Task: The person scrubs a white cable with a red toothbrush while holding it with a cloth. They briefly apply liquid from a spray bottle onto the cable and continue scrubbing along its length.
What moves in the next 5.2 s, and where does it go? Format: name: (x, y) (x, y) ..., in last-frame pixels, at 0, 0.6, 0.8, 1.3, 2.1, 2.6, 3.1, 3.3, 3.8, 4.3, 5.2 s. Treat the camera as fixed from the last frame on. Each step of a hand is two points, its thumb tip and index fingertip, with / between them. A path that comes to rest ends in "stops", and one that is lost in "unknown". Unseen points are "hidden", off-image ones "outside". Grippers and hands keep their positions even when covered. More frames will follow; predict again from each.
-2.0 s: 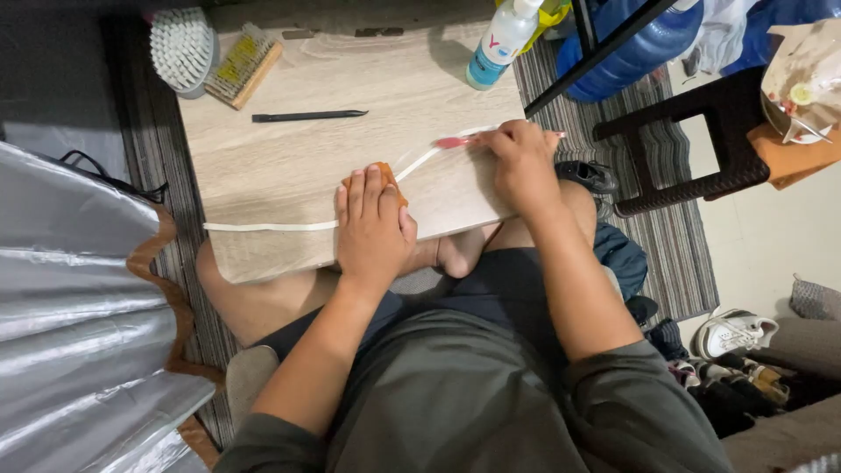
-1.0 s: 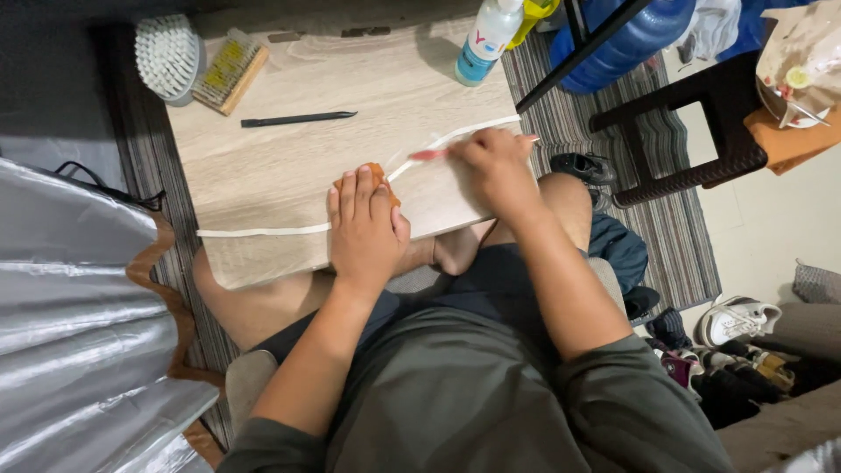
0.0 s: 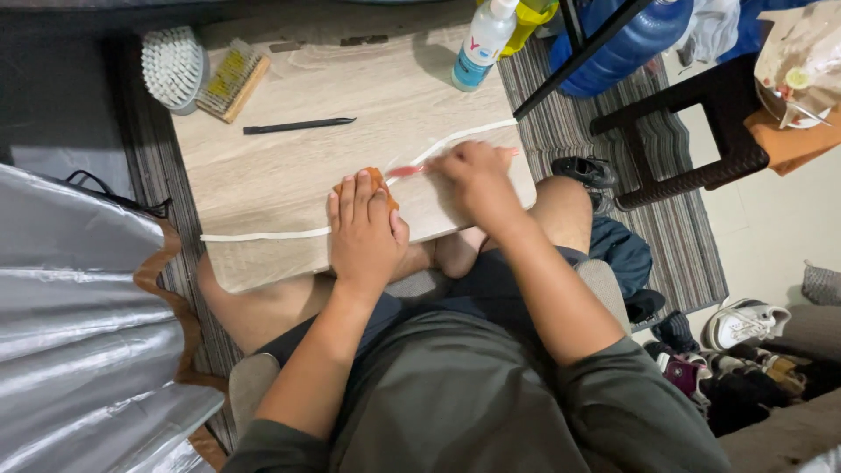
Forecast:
red toothbrush: (424, 167) (431, 164) (426, 169) (422, 170) (433, 164) (418, 173) (439, 161) (426, 171) (426, 172) (460, 155) (487, 134)
right hand: (454, 171)/(429, 170) (463, 169)/(435, 169) (451, 176)/(436, 177) (451, 177)/(427, 174) (461, 170)/(439, 166) (445, 180)/(426, 176) (467, 175)/(444, 166) (450, 181)/(432, 175) (453, 188)/(435, 178) (486, 177)/(467, 158) (487, 155)/(476, 144)

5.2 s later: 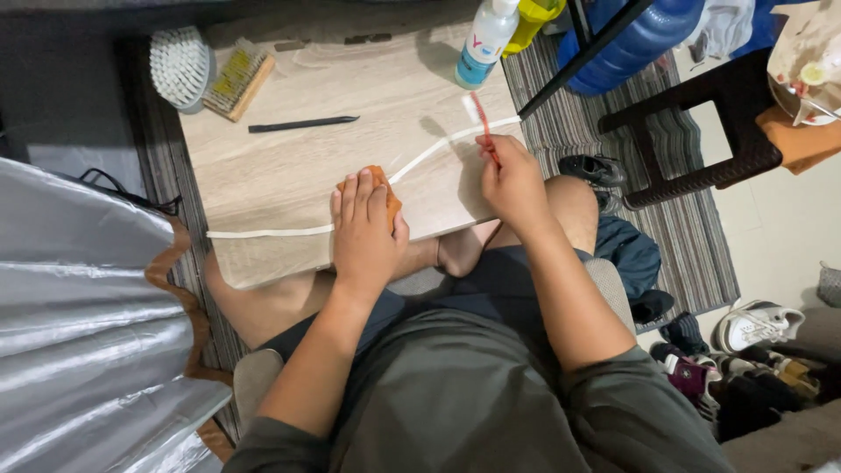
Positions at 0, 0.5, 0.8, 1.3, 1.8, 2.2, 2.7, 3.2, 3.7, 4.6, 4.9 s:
orange cloth: (377, 184) (389, 162) (427, 132) (421, 136) (407, 130) (398, 155) (394, 129) (405, 199) (419, 210) (359, 165) (392, 170)
flat white cable: (394, 177) (410, 166) (387, 184) (387, 182) (361, 203) (366, 198) (405, 168) (411, 165) (394, 178) (382, 187) (352, 209)
left hand: (400, 214)/(383, 186) (415, 196)/(401, 169) (447, 166)/(441, 140) (454, 169)/(443, 140) (409, 153)/(400, 124) (427, 185)/(419, 156) (394, 151)/(395, 129) (410, 208)/(408, 175) (433, 227)/(414, 184) (359, 181)/(357, 158) (406, 205)/(413, 170)
right hand: (487, 154)/(476, 143) (478, 145)/(474, 134) (482, 135)/(477, 129) (487, 132)/(479, 125) (487, 135)/(479, 130) stops

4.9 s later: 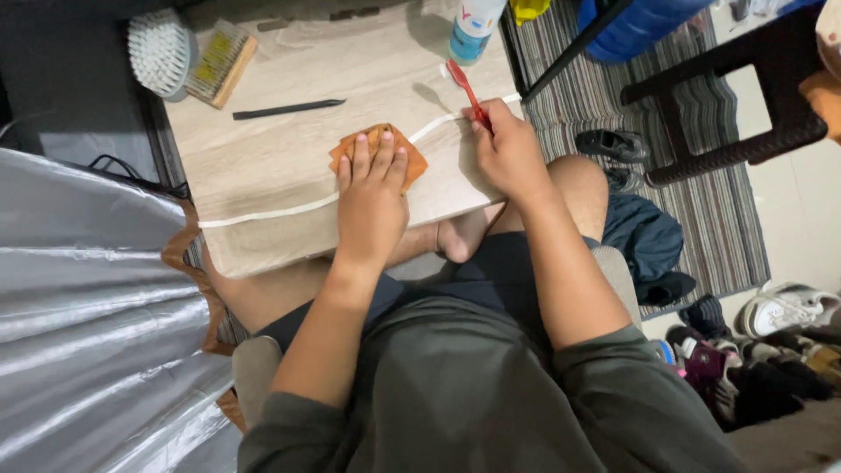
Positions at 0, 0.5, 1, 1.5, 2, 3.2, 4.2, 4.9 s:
orange cloth: (381, 155) (349, 133) (354, 141) (377, 154) (422, 126) (404, 128) (407, 107) (423, 127)
flat white cable: (335, 197) (370, 174) (365, 176) (327, 199) (364, 175) (355, 181) stops
left hand: (397, 191)/(404, 154) (344, 147)/(344, 122) (353, 154)/(356, 134) (389, 183)/(398, 151) (433, 157)/(448, 119) (416, 161)/(431, 125) (416, 150)/(425, 100) (419, 157)/(427, 117)

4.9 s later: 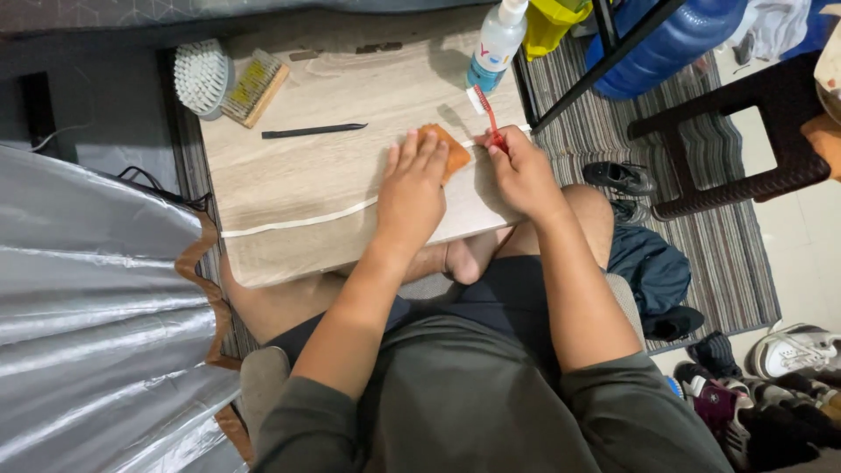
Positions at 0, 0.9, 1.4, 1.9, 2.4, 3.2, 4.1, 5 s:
orange cloth: (440, 152) (432, 154) (415, 149) (422, 166) (424, 159) (453, 160) (454, 150) (432, 169)
flat white cable: (373, 200) (377, 198) (421, 168) (350, 212) (351, 211) (365, 205) (357, 212) (343, 215)
left hand: (435, 180)/(444, 143) (442, 187)/(454, 144) (405, 171)/(414, 141) (436, 196)/(413, 170) (427, 180)/(408, 162) (437, 160)/(456, 133) (440, 137)/(458, 135) (419, 160)/(434, 160)

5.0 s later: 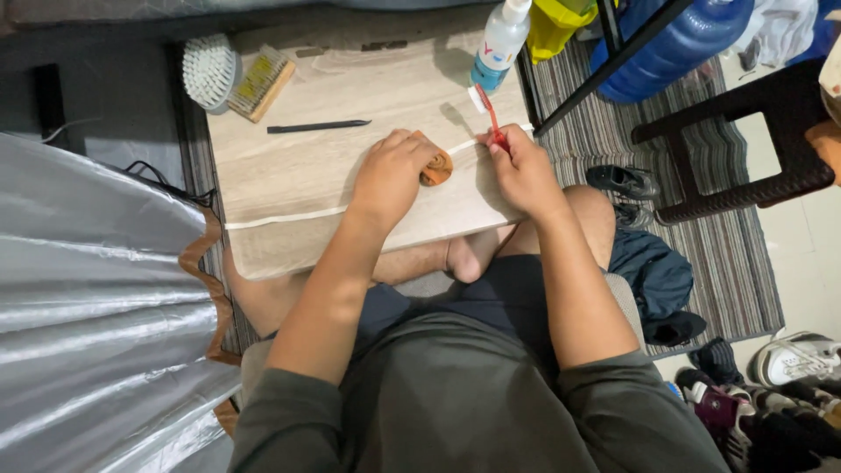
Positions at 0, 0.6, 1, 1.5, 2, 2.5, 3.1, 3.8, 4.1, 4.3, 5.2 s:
orange cloth: (435, 166) (422, 171) (415, 172) (436, 156) (411, 128) (416, 134) (431, 124) (424, 148) (430, 163) (425, 162) (413, 161)
flat white cable: (346, 209) (339, 208) (329, 210) (351, 203) (414, 171) (421, 166) (432, 159) (428, 164) (344, 206) (346, 204) (367, 201)
left hand: (422, 157)/(437, 157) (408, 166)/(422, 164) (399, 167)/(416, 160) (423, 174)/(424, 146) (395, 145)/(393, 121) (404, 149)/(403, 133) (416, 149)/(413, 115) (410, 167)/(413, 124) (424, 170)/(427, 147) (416, 165)/(426, 146) (455, 184)/(431, 147)

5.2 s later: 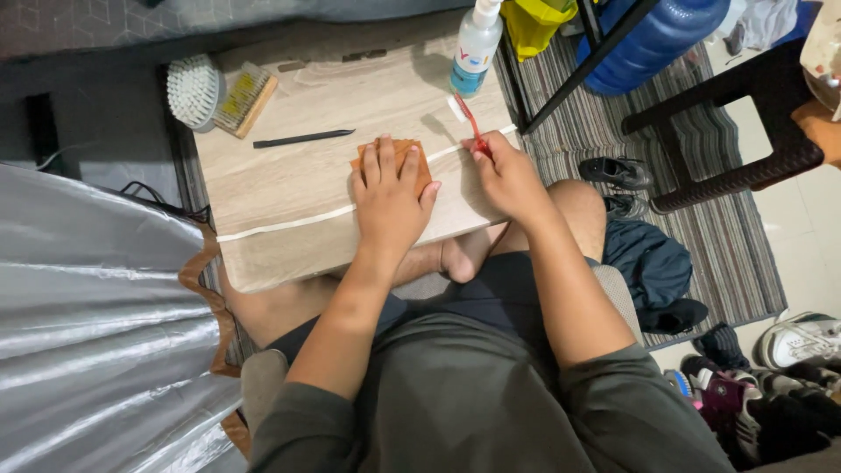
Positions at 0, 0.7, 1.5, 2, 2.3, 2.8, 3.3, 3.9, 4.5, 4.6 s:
red toothbrush: (476, 131) (460, 163) (433, 166) (435, 165) (436, 165) (441, 149) (411, 101) (412, 111) (420, 121) (420, 121)
orange cloth: (397, 166) (375, 198) (351, 211) stops
flat white cable: (353, 208) (399, 182) (385, 197) stops
left hand: (439, 185)/(414, 151) (401, 218)/(375, 187) (394, 232)/(362, 192) (393, 233)/(360, 196) (387, 237)/(360, 196) (393, 235)/(373, 198) (385, 230)/(365, 195) (343, 214)/(345, 202) (355, 218)/(346, 223) (348, 219)/(346, 220)
right hand: (475, 151)/(470, 148) (462, 181)/(459, 177) (439, 185)/(439, 179) (438, 184)/(436, 179) (439, 183)/(439, 179) (444, 165)/(443, 156) (421, 118)/(423, 100) (420, 125)/(432, 98) (461, 36)/outside (468, 36)/outside

